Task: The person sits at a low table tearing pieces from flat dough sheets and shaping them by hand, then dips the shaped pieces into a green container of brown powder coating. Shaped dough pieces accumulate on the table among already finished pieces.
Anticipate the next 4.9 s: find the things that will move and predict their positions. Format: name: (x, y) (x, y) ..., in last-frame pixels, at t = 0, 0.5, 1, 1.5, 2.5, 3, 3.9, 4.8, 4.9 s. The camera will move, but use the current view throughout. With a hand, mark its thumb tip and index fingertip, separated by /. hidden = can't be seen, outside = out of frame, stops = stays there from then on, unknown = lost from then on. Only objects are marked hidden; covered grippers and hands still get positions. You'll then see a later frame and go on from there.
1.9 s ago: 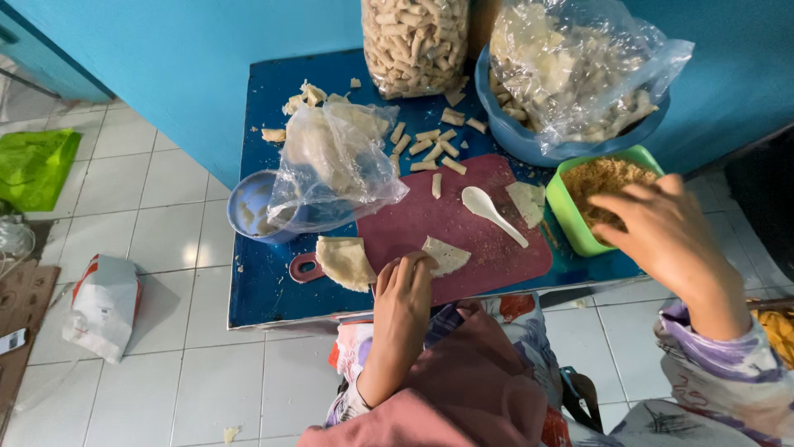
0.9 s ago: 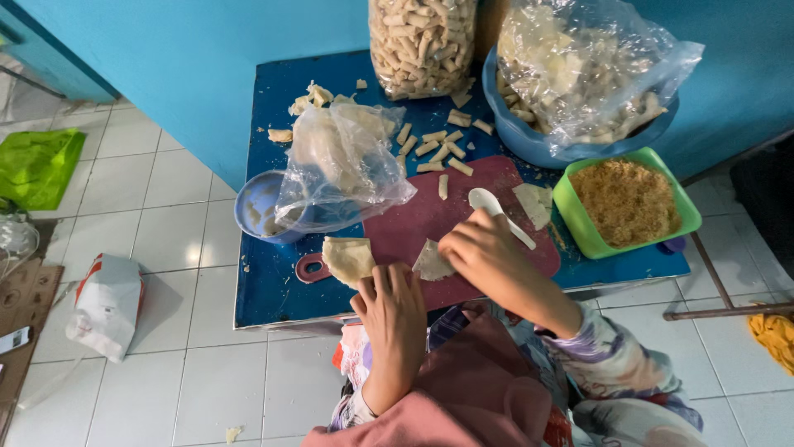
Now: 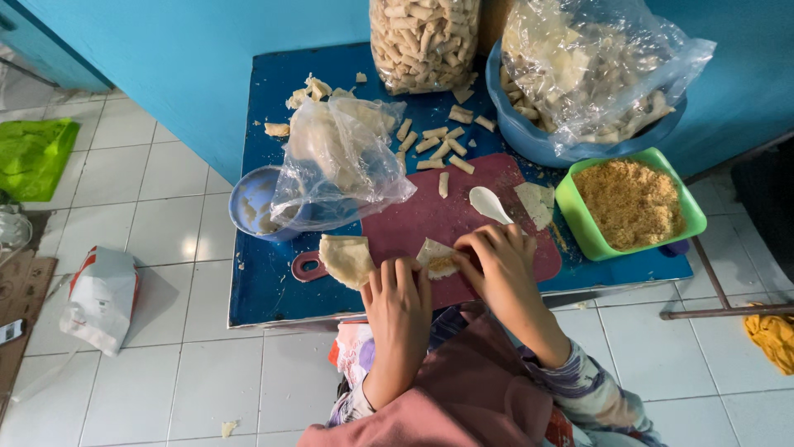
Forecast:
thin dough wrapper piece: (438, 260) (436, 256) (437, 258) (433, 256) (429, 252) (433, 252) (431, 254) (425, 227) (432, 177)
left hand: (423, 273)/(415, 271) (435, 273)/(424, 259) (432, 266)/(426, 262) (433, 272)/(423, 266) (428, 263)/(419, 257) (424, 274)/(429, 259) (433, 269)/(425, 240) (346, 263)/(340, 249) (350, 260)/(344, 251)
right hand: (455, 258)/(459, 248) (447, 259)/(449, 246) (450, 261)/(449, 248) (451, 276)/(437, 264) (436, 263)/(437, 256) (446, 272)/(444, 256) (447, 268)/(438, 251) (435, 231)/(419, 221) (450, 193)/(442, 161)

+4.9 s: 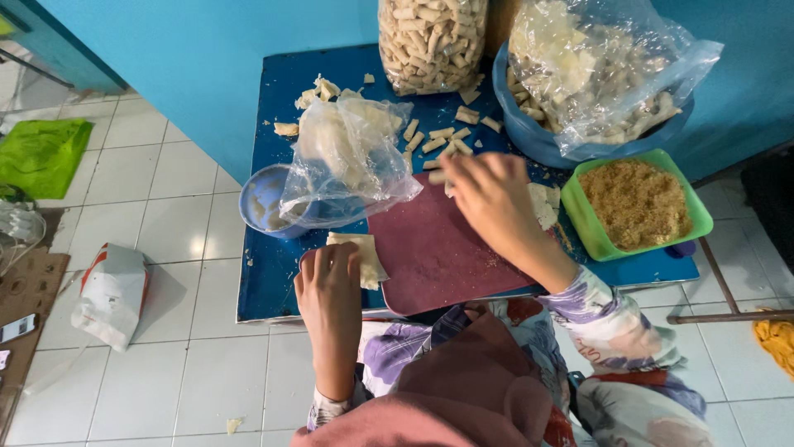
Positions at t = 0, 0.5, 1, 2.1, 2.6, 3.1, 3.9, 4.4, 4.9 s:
white plastic spoon: (503, 212) (500, 210) (478, 227) (514, 220) stops
thin dough wrapper piece: (438, 178) (457, 132) stops
thin dough wrapper piece: (366, 258) (462, 272) (460, 261) (459, 262) (459, 262) (459, 262) (456, 265) (455, 261) (452, 259)
left hand: (356, 258)/(350, 250) (457, 274)/(444, 250) (436, 261)/(431, 254) (435, 270)/(430, 261) (433, 267)/(426, 263) (434, 270)/(426, 262) (439, 276)/(433, 263) (449, 280)/(448, 262) (448, 289)/(448, 280)
right hand: (456, 194)/(448, 161) (507, 220)/(515, 193) (506, 245)/(462, 219) (533, 256)/(526, 245) (603, 207)/(603, 207) (567, 213)/(572, 212) (470, 267)/(476, 256) (466, 269)/(470, 253) (463, 299)/(460, 275)

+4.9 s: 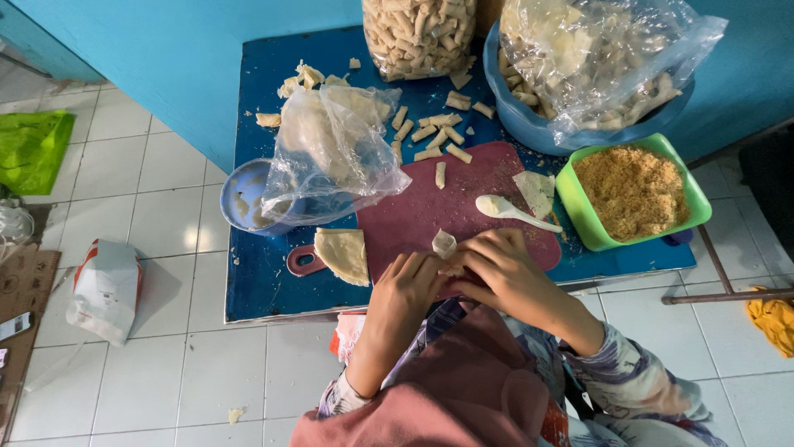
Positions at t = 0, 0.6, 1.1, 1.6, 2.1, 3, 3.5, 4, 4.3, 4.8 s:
thin dough wrapper piece: (445, 250) (443, 243) (443, 240) (435, 232) (435, 160) stops
torn dough wrapper piece: hidden hidden hidden hidden hidden (342, 253) (299, 236) (404, 265) (464, 248) (612, 113)
left hand: (442, 281)/(442, 271) (438, 265)/(439, 258) (434, 265)/(437, 246) (415, 251)/(412, 207) (359, 270)/(350, 256) (347, 254)/(336, 252) (284, 234)/(280, 233) (380, 260)/(380, 255) (342, 246)/(345, 238) (362, 276)/(349, 254)
right hand: (458, 289)/(455, 266) (452, 266)/(450, 250) (461, 258)/(454, 241) (444, 239)/(437, 212) (439, 224)/(429, 189) (389, 280)/(368, 255) (383, 276)/(364, 253) (419, 259)/(408, 242) (468, 240)/(459, 233) (628, 115)/(624, 88)

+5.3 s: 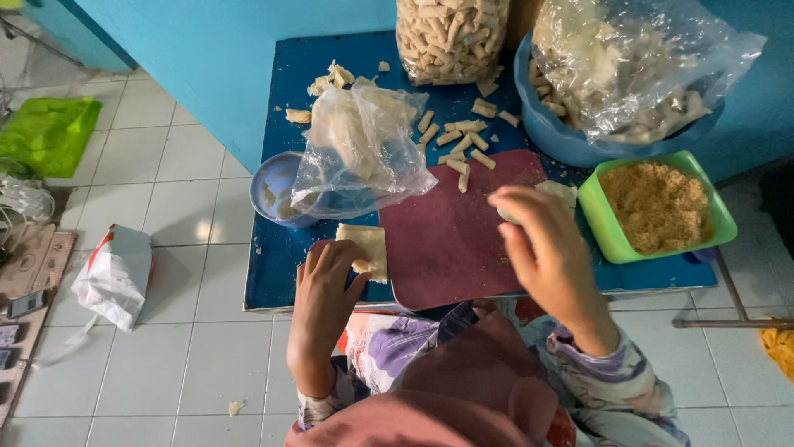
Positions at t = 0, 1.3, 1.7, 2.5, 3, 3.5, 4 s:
white plastic spoon: (506, 214) (506, 214) (506, 214) (528, 218) (491, 219) (504, 202) (516, 213)
thin dough wrapper piece: hidden hidden (338, 229) (481, 246) (472, 246) stops
left hand: (368, 276)/(363, 259) (364, 255)/(364, 249) (312, 231)/(313, 228) (464, 255)/(461, 233) (449, 271)/(452, 248) (447, 267)/(450, 247) (447, 257)/(436, 249)
right hand: (507, 226)/(500, 200) (402, 278)/(383, 257) (395, 282)/(379, 260) (524, 227)/(527, 204) (507, 241)/(479, 223) (514, 221)/(499, 204) (578, 217)/(578, 195)

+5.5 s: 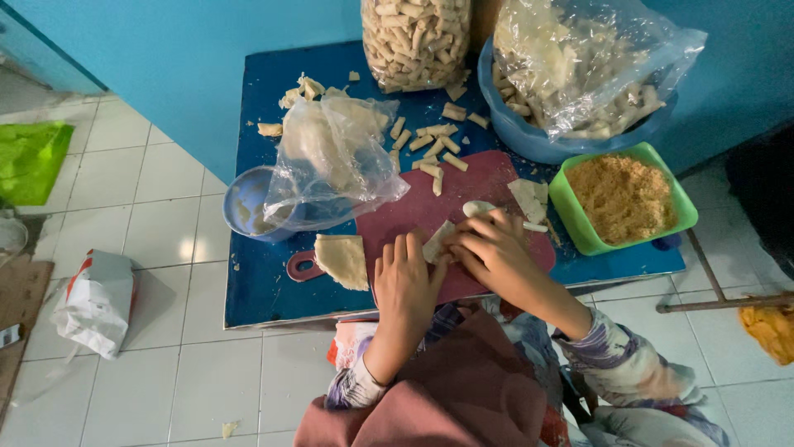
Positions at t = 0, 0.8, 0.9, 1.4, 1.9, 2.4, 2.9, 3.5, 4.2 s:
thin dough wrapper piece: (439, 242) (455, 244) (456, 243) (448, 239) (446, 241) (446, 236) (445, 230) (450, 200) (456, 160)
left hand: (445, 259)/(423, 235) (440, 250)/(432, 234) (442, 249)/(435, 238) (445, 254)/(439, 249) (440, 271)/(438, 257) (440, 247)/(435, 243) (438, 252)/(440, 240) (436, 250)/(437, 213) (366, 286)/(353, 269)
right hand: (458, 254)/(451, 242) (480, 248)/(485, 238) (476, 246)/(483, 236) (460, 250)/(464, 236) (460, 270)/(450, 254) (461, 249)/(459, 237) (460, 249)/(456, 234) (465, 255)/(452, 223) (439, 207)/(431, 175)

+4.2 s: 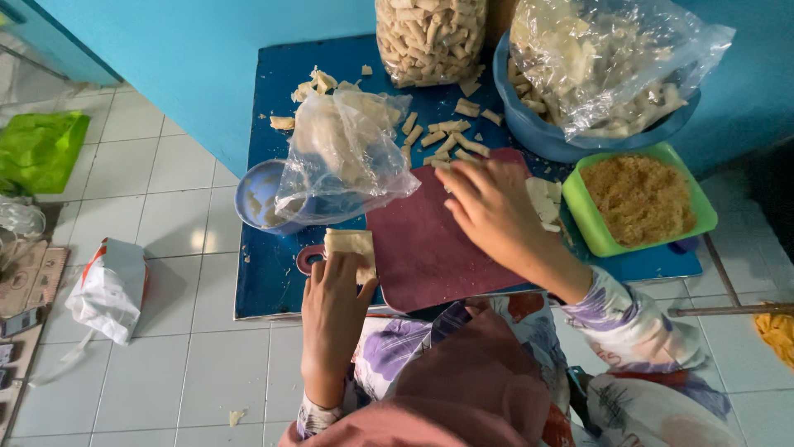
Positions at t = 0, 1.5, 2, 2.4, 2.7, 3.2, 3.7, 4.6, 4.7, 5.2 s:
white plastic spoon: (502, 213) (502, 213) (502, 213) (502, 213) (502, 213) (502, 213) (502, 213) (502, 213) (499, 214) (469, 222)
thin dough wrapper piece: (468, 156) (491, 124) stops
thin dough wrapper piece: hidden hidden hidden hidden hidden (361, 248) (373, 257) (454, 249) (454, 249) (461, 246)
stack of dough wrappers: (352, 251) (352, 251) (352, 251) (352, 251) (352, 251) (356, 269) (354, 268) (374, 243) (373, 243) (367, 245)
left hand: (373, 281)/(361, 264) (354, 245)/(351, 235) (355, 244)/(350, 239) (354, 247)/(350, 238) (360, 247)/(356, 235) (344, 254)/(352, 234) (349, 271)/(359, 240) (352, 248)/(357, 248) (343, 249)/(353, 246) (433, 275)/(450, 253)
right hand: (449, 204)/(442, 171) (406, 283)/(382, 272) (407, 279)/(383, 268) (398, 255)/(381, 235) (371, 244)/(374, 229) (364, 260)/(363, 247) (379, 245)/(378, 239) (489, 208)/(482, 186) (513, 207)/(505, 185) (500, 236)/(475, 221)

